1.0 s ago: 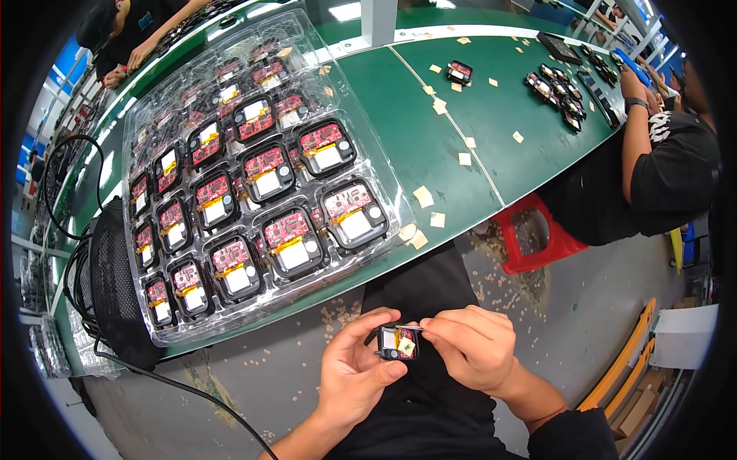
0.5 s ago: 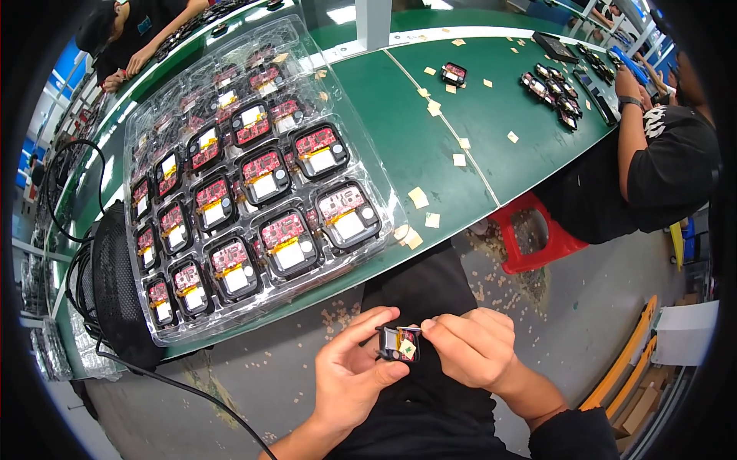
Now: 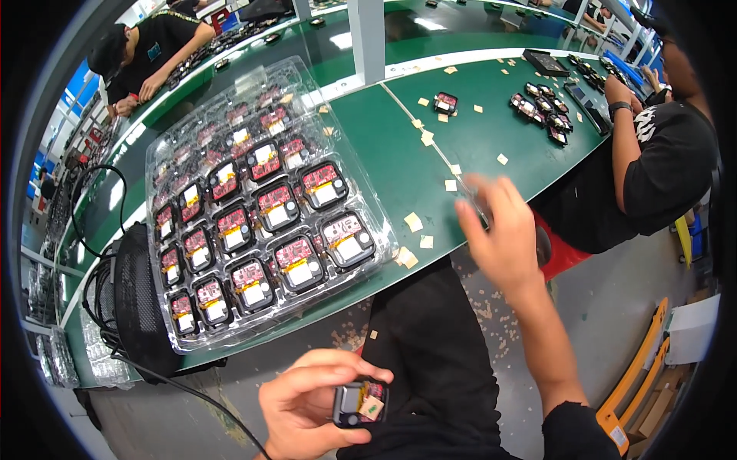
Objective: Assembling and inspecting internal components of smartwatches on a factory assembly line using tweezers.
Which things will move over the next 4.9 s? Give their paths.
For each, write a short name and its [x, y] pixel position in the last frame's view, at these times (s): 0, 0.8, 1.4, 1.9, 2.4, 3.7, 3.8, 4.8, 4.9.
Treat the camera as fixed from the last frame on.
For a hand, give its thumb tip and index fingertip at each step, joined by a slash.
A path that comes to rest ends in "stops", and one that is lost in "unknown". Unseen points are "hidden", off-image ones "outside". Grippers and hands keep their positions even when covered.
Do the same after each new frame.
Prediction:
smartwatch case with yellow-green sticker: [360, 404] [302, 135] [289, 140] [280, 142] [287, 142] stops
black smartwatch case with red circuit board: [446, 103] [462, 144] [465, 143] [464, 143] [464, 152] hidden hidden [382, 343] [380, 344]
metal tweezers: [473, 201] [457, 155] [459, 154] [458, 153] [464, 164] [433, 340] [433, 340] [404, 336] [405, 338]
left hand: [364, 442]/[330, 362] [303, 126]/[300, 106] [292, 147]/[285, 120] [281, 149]/[275, 122] [383, 248]/[382, 187] [417, 369]/[425, 353] [418, 369]/[424, 353] [364, 363]/[374, 322] [366, 364]/[373, 322]
right hand: [463, 206]/[469, 183] [448, 155]/[461, 140] [451, 154]/[464, 141] [449, 153]/[462, 140] [454, 168]/[465, 156] [420, 367]/[404, 349] [419, 368]/[402, 350] [419, 345]/[418, 333] [419, 344]/[418, 334]

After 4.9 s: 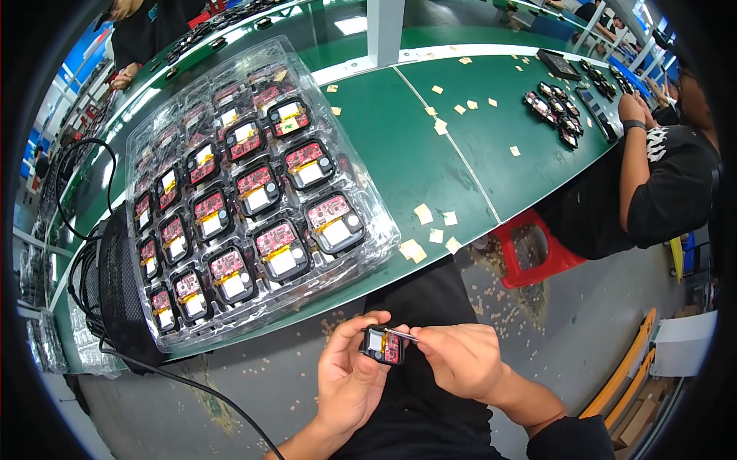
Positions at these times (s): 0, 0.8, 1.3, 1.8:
black smartwatch case with red circuit board: [383, 345] [380, 349] [146, 316] [142, 167]
metal tweezers: [404, 336] [394, 338] [450, 170] [437, 156]
left hand: [364, 364]/[372, 318] [370, 369]/[362, 325] [115, 308]/[138, 263] [135, 165]/[133, 151]
right hand: [419, 342]/[419, 332] [420, 342]/[407, 330] [452, 175]/[446, 167] [448, 162]/[443, 160]

